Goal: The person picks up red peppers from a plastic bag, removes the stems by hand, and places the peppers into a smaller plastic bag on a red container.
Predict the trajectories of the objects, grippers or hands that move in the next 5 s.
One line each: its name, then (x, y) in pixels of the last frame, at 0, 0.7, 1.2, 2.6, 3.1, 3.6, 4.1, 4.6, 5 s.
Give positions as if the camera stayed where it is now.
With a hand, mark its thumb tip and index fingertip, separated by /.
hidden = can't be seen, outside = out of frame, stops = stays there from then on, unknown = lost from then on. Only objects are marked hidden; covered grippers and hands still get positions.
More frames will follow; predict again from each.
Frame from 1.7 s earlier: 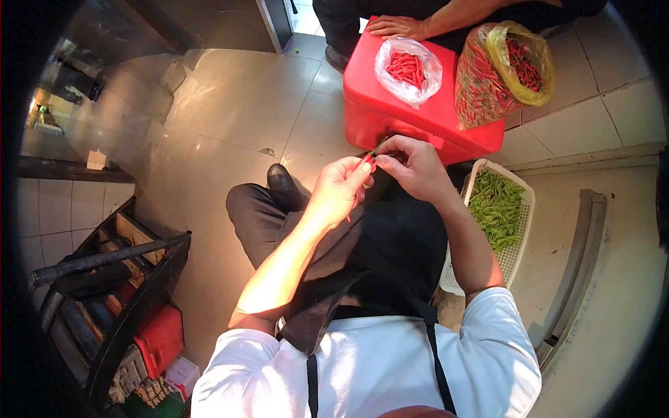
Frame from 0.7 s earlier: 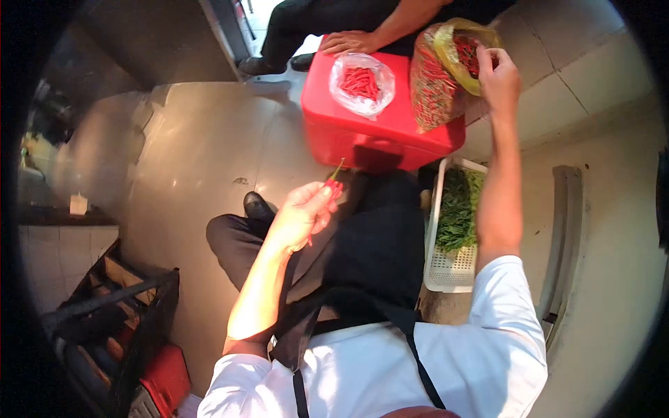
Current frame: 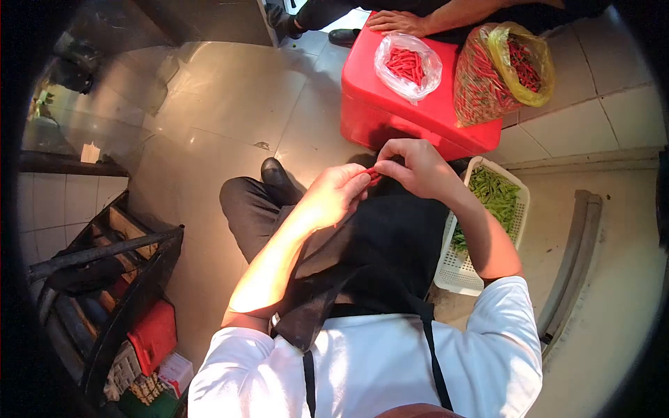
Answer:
small bunch of red chili peppers: (371, 176) (345, 141) (339, 141) (351, 147) (334, 135) (336, 136) (363, 161) (366, 164) (369, 169)
left hand: (368, 177)/(374, 185) (337, 137)/(362, 135) (328, 129)/(346, 122) (345, 138)/(359, 135) (326, 128)/(338, 125) (328, 128)/(345, 124) (364, 159)/(375, 164) (370, 168)/(375, 175) (371, 174)/(375, 182)
right hand: (381, 167)/(385, 165) (530, 59)/(528, 65) (366, 156)/(374, 150) (407, 135)/(405, 135) (536, 62)/(533, 49) (357, 165)/(347, 159) (389, 167)/(382, 157) (385, 172)/(387, 163) (388, 167)/(386, 170)

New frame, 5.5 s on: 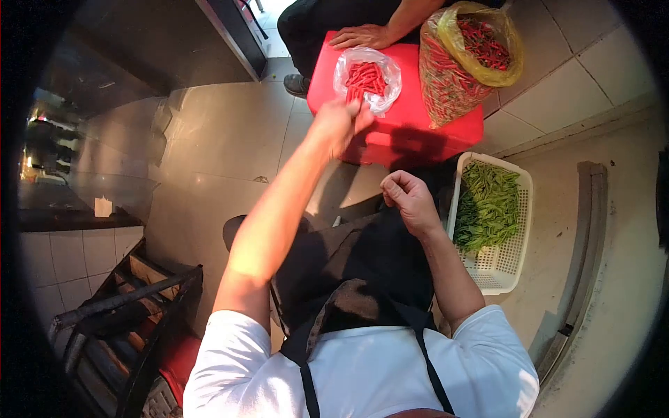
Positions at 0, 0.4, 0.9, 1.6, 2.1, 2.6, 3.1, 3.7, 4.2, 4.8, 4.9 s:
handful of red chili peppers: hidden hidden hidden hidden hidden hidden (484, 44) (505, 29) (522, 26) (317, 169) (306, 172)
left hand: (357, 104)/(363, 103) (336, 151)/(343, 151) (305, 216)/(310, 218) (309, 214)/(311, 217) (309, 214)/(310, 217) (310, 214)/(311, 216) (309, 214)/(310, 217) (309, 214)/(311, 216) (309, 211)/(311, 214) (281, 151)/(315, 134) (278, 159)/(309, 143)
right hand: (387, 181)/(384, 187) (435, 174)/(429, 183) (493, 34)/(499, 29) (490, 67)/(489, 45) (488, 65)/(496, 41) (487, 43)/(484, 14) (477, 61)/(484, 37) (499, 25)/(503, 19) (520, 17)/(520, 16) (319, 175)/(328, 159) (309, 187)/(317, 170)

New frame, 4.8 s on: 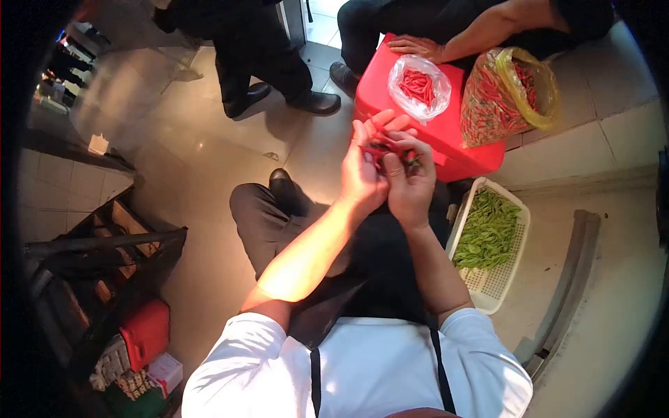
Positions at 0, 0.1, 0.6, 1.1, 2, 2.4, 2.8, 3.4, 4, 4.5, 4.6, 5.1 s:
handful of red chili peppers: (385, 149) (372, 150) (370, 165) (375, 169) (371, 161) (379, 170) (381, 176) (378, 174) (375, 168) (387, 173) stops
left hand: (353, 123)/(389, 118) (346, 130)/(380, 125) (350, 144)/(370, 143) (366, 146)/(385, 149) (357, 138)/(378, 144) (362, 139)/(388, 151) (377, 148)/(394, 161) (386, 159)/(394, 162) (378, 157)/(387, 159) (396, 177)/(398, 183) stops
right hand: (388, 155)/(400, 143) (371, 165)/(384, 151) (368, 174)/(389, 149) (386, 169)/(395, 159) (386, 169)/(387, 154) (394, 163)/(403, 146) (396, 157)/(391, 155) (421, 147)/(423, 142) (394, 181)/(399, 174) (403, 173)/(402, 176) stops

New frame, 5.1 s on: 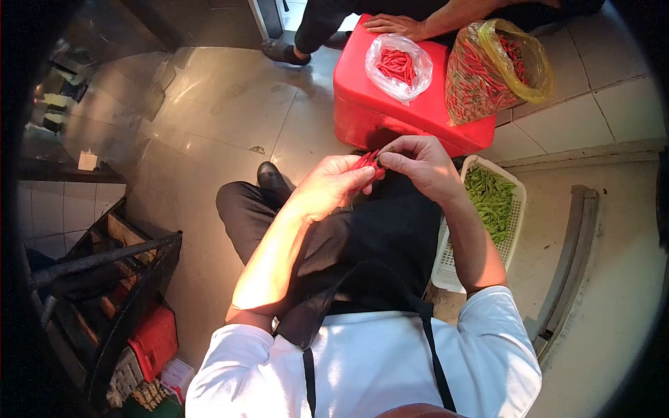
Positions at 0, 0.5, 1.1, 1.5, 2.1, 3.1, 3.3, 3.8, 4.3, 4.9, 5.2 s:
handful of red chili peppers: (368, 164) (370, 166) (354, 153) (352, 154) (326, 156) (337, 155) (335, 157) (332, 153) (336, 153) (341, 160) (337, 160)
left hand: (372, 168)/(379, 174) (372, 172)/(378, 177) (361, 153)/(369, 156) (357, 140)/(366, 150) (318, 131)/(337, 131) (335, 133)/(348, 136) (339, 134)/(347, 139) (323, 131)/(337, 129) (335, 134)/(344, 132) (340, 141)/(349, 143) (334, 140)/(343, 142)
right hand: (384, 158)/(381, 158) (394, 146)/(391, 151) (528, 60)/(529, 57) (370, 149)/(365, 142) (412, 62)/(420, 54) (359, 148)/(364, 143) (358, 148)/(361, 145) (361, 149)/(359, 145) (353, 168)/(348, 159) (349, 178)/(349, 168) (351, 171)/(351, 163)

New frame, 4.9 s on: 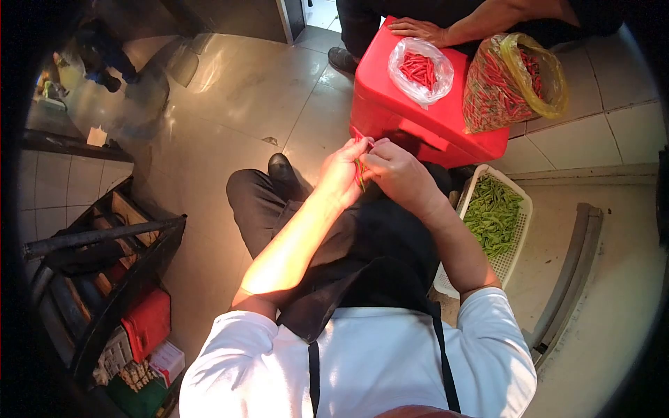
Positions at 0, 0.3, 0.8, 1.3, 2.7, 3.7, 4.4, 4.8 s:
handful of red chili peppers: (361, 155) (357, 154) (353, 151) (361, 142) (411, 81) (350, 134) (347, 136) (334, 137)
left hand: (361, 136)/(370, 139) (355, 135)/(364, 137) (349, 131)/(359, 134) (362, 132)/(371, 134) (416, 75)/(419, 80) (338, 109)/(358, 103) (328, 107)/(347, 98) (313, 109)/(334, 99)
right hand: (367, 173)/(368, 163) (370, 167)/(371, 159) (385, 146)/(386, 137) (385, 141)/(387, 135) (456, 162)/(452, 161) (471, 94)/(473, 90) (456, 315)/(487, 414) (380, 212)/(407, 213)

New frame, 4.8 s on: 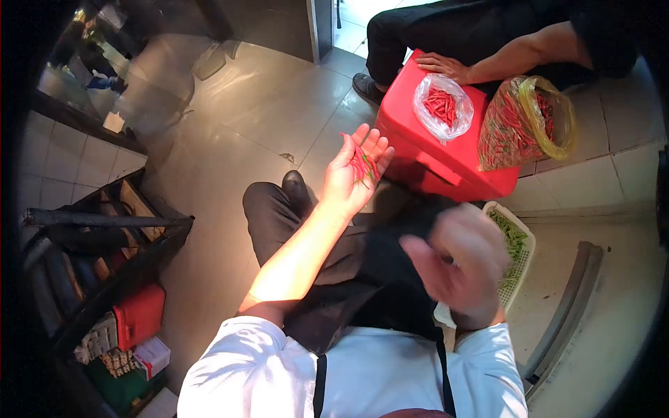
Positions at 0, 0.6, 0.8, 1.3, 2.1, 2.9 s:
handful of red chili peppers: (361, 164) (368, 164) (371, 167) (369, 166) (385, 198) (375, 173)
left hand: (343, 135)/(364, 128) (350, 142)/(361, 134) (352, 143)/(365, 144) (344, 145)/(368, 150) (387, 179)/(400, 191) (362, 155)/(382, 155)
right hand: (408, 239)/(433, 241) (385, 181)/(388, 170) (384, 183)/(387, 170) (385, 177)/(389, 168) (404, 182)/(404, 169) (386, 196)/(397, 180)

